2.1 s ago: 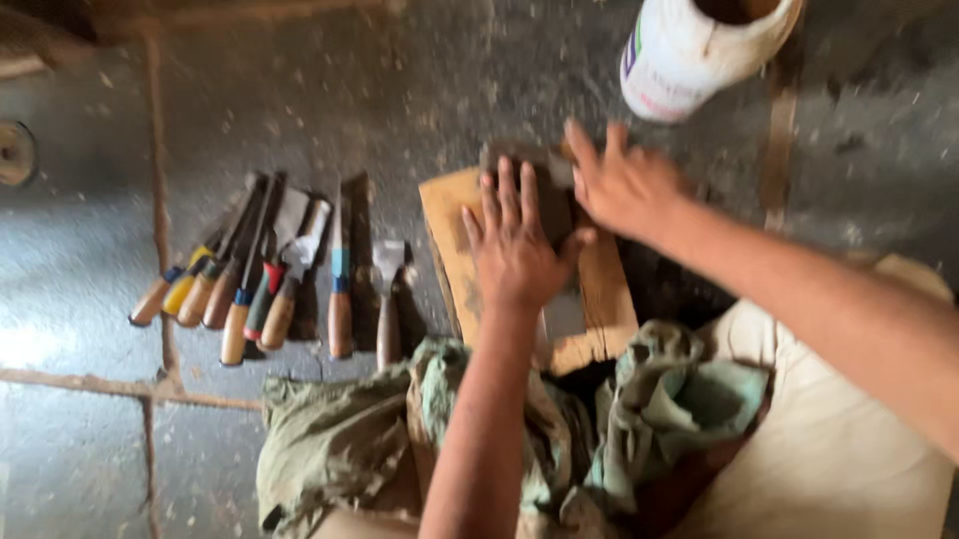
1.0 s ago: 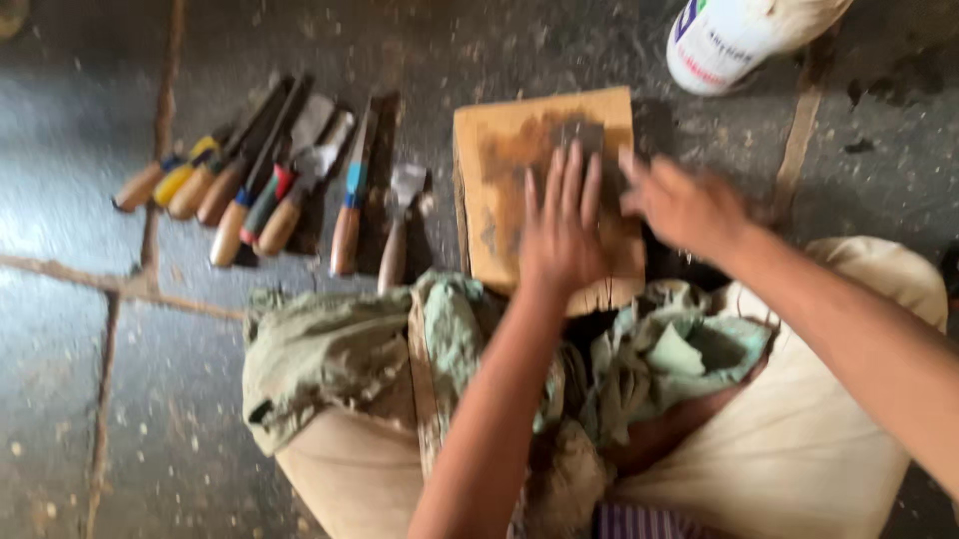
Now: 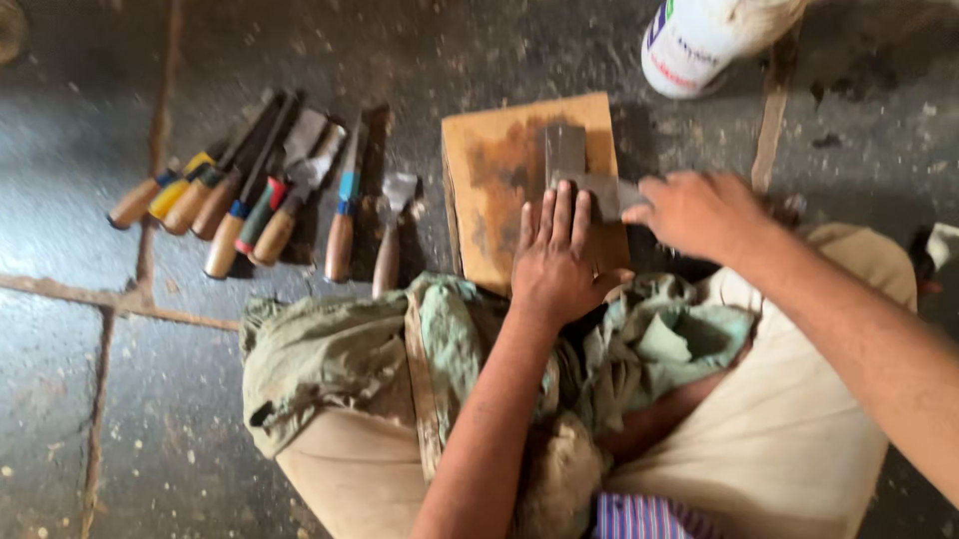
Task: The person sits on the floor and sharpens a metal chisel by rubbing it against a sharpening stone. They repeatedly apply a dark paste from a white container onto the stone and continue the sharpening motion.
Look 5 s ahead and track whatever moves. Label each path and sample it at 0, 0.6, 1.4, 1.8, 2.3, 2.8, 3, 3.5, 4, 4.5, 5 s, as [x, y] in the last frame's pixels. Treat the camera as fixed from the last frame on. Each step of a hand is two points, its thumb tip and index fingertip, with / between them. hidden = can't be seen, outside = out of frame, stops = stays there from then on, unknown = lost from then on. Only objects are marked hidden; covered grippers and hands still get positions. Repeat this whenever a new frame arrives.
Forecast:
wide-bladed metal chisel: [617, 199] [613, 158] [631, 166] [629, 192] [639, 263] [625, 191] [625, 168] [638, 220] [636, 227] [628, 205] [615, 171]
left hand: [636, 282]/[583, 197] [628, 252]/[576, 160] [627, 239]/[600, 154] [630, 257]/[599, 176] [661, 317]/[622, 234] [643, 259]/[600, 181] [631, 230]/[592, 150] [624, 303]/[602, 214] [659, 319]/[615, 229] [642, 283]/[602, 209] [635, 237]/[587, 156]
right hand: [628, 215]/[656, 197] [630, 175]/[660, 168] [646, 188]/[664, 158] [647, 207]/[668, 191] [655, 264]/[662, 222] [637, 220]/[657, 181] [630, 201]/[660, 169] [652, 242]/[678, 205] [658, 242]/[664, 201] [645, 232]/[668, 200] [615, 186]/[636, 138]

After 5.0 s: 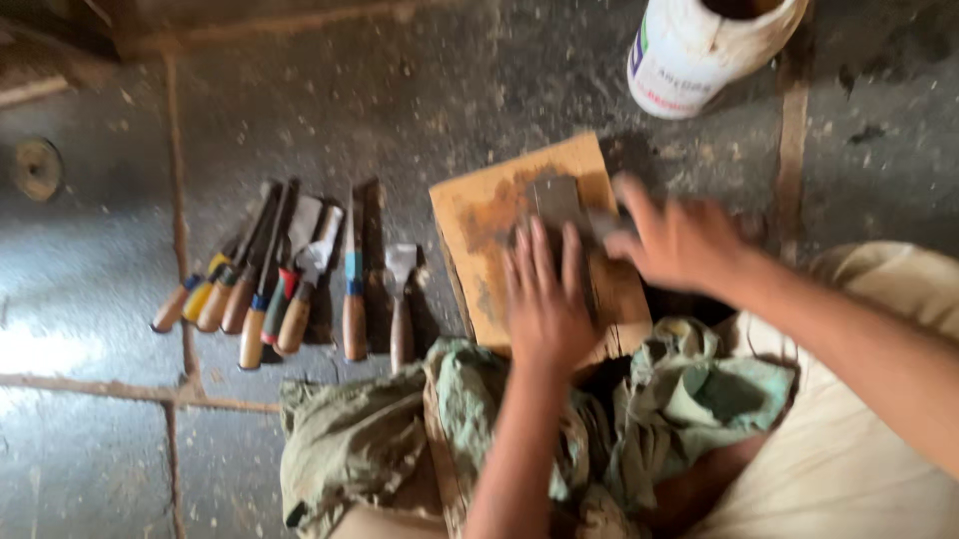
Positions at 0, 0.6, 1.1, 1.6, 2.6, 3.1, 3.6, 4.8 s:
wide-bladed metal chisel: [604, 229] [578, 147] [625, 235] [613, 244] [646, 273] [651, 294] [660, 325] [667, 291]
left hand: [633, 301]/[568, 224] [612, 201]/[540, 131] [659, 330]/[598, 242] [648, 346]/[584, 251] [665, 358]/[619, 291] [668, 327]/[621, 277] [649, 357]/[646, 328] [663, 383]/[615, 317]
right hand: [609, 240]/[625, 185] [591, 167]/[616, 95] [656, 254]/[653, 192] [640, 271]/[653, 217] [671, 295]/[663, 230] [673, 317]/[670, 247] [686, 348]/[692, 294] [701, 296]/[691, 252]

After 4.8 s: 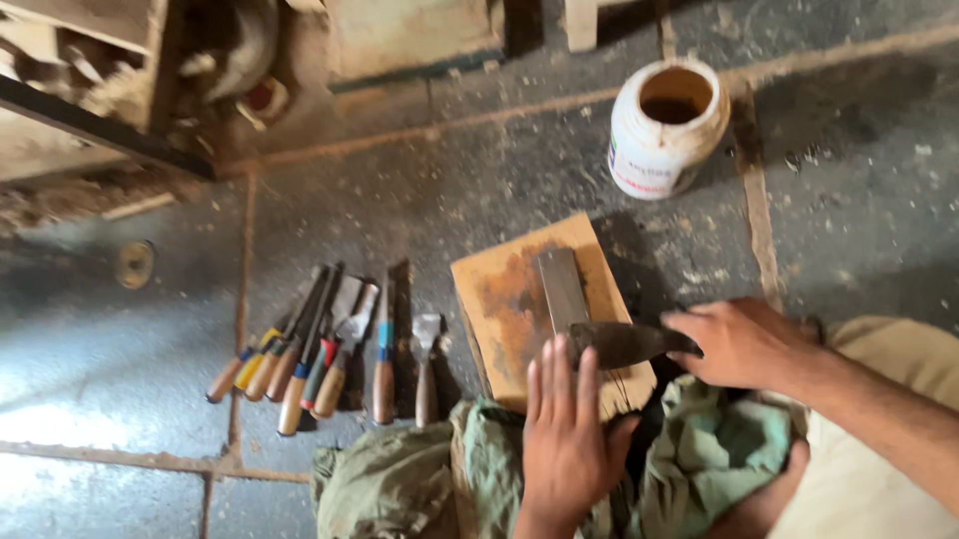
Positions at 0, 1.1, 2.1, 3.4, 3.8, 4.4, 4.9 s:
wide-bladed metal chisel: [637, 343] [591, 261] [605, 300] [579, 253] [614, 338] [620, 331] [611, 323]
left hand: [635, 424]/[583, 357] [608, 304]/[551, 242] [623, 353]/[569, 274] [612, 299]/[544, 242] [654, 412]/[581, 333] [655, 431]/[594, 334] [650, 402]/[584, 319]
right hand: [676, 353]/[664, 315] [619, 268]/[660, 278] [633, 304]/[671, 309] [600, 258]/[640, 273] [644, 340]/[682, 337] [647, 333]/[683, 333] [638, 328]/[675, 333]

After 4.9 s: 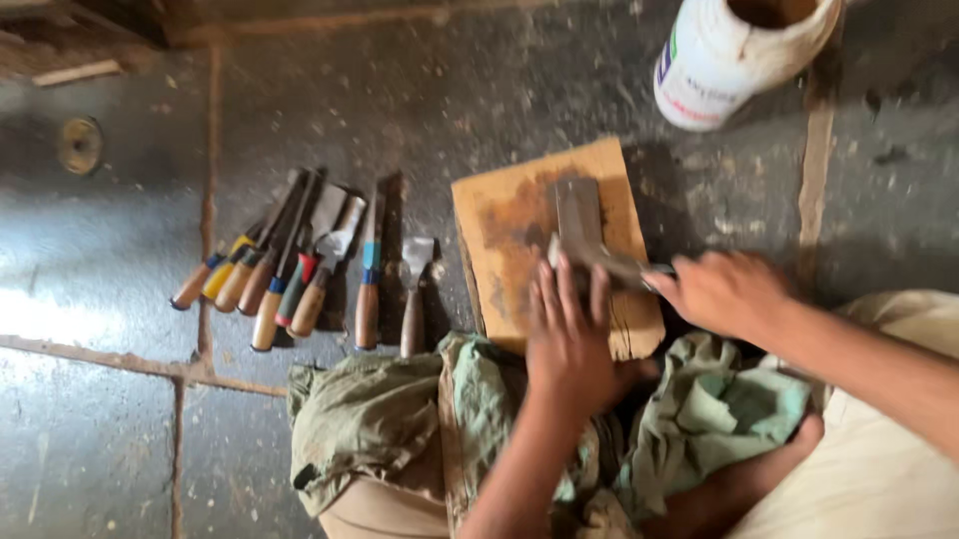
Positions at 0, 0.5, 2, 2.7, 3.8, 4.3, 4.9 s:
wide-bladed metal chisel: [622, 269] [605, 196] [632, 299] [628, 225] [638, 237] [651, 296] [628, 240]
left hand: [654, 365]/[593, 267] [635, 261]/[574, 178] [660, 388]/[607, 298] [650, 311]/[604, 220] [657, 326]/[597, 230] [663, 395]/[612, 300] [657, 339]/[584, 248]
right hand: [651, 277]/[690, 283] [629, 207]/[669, 237] [663, 301]/[702, 298] [656, 229]/[703, 257] [677, 246]/[726, 255] [692, 301]/[740, 289] [659, 263]/[704, 245]

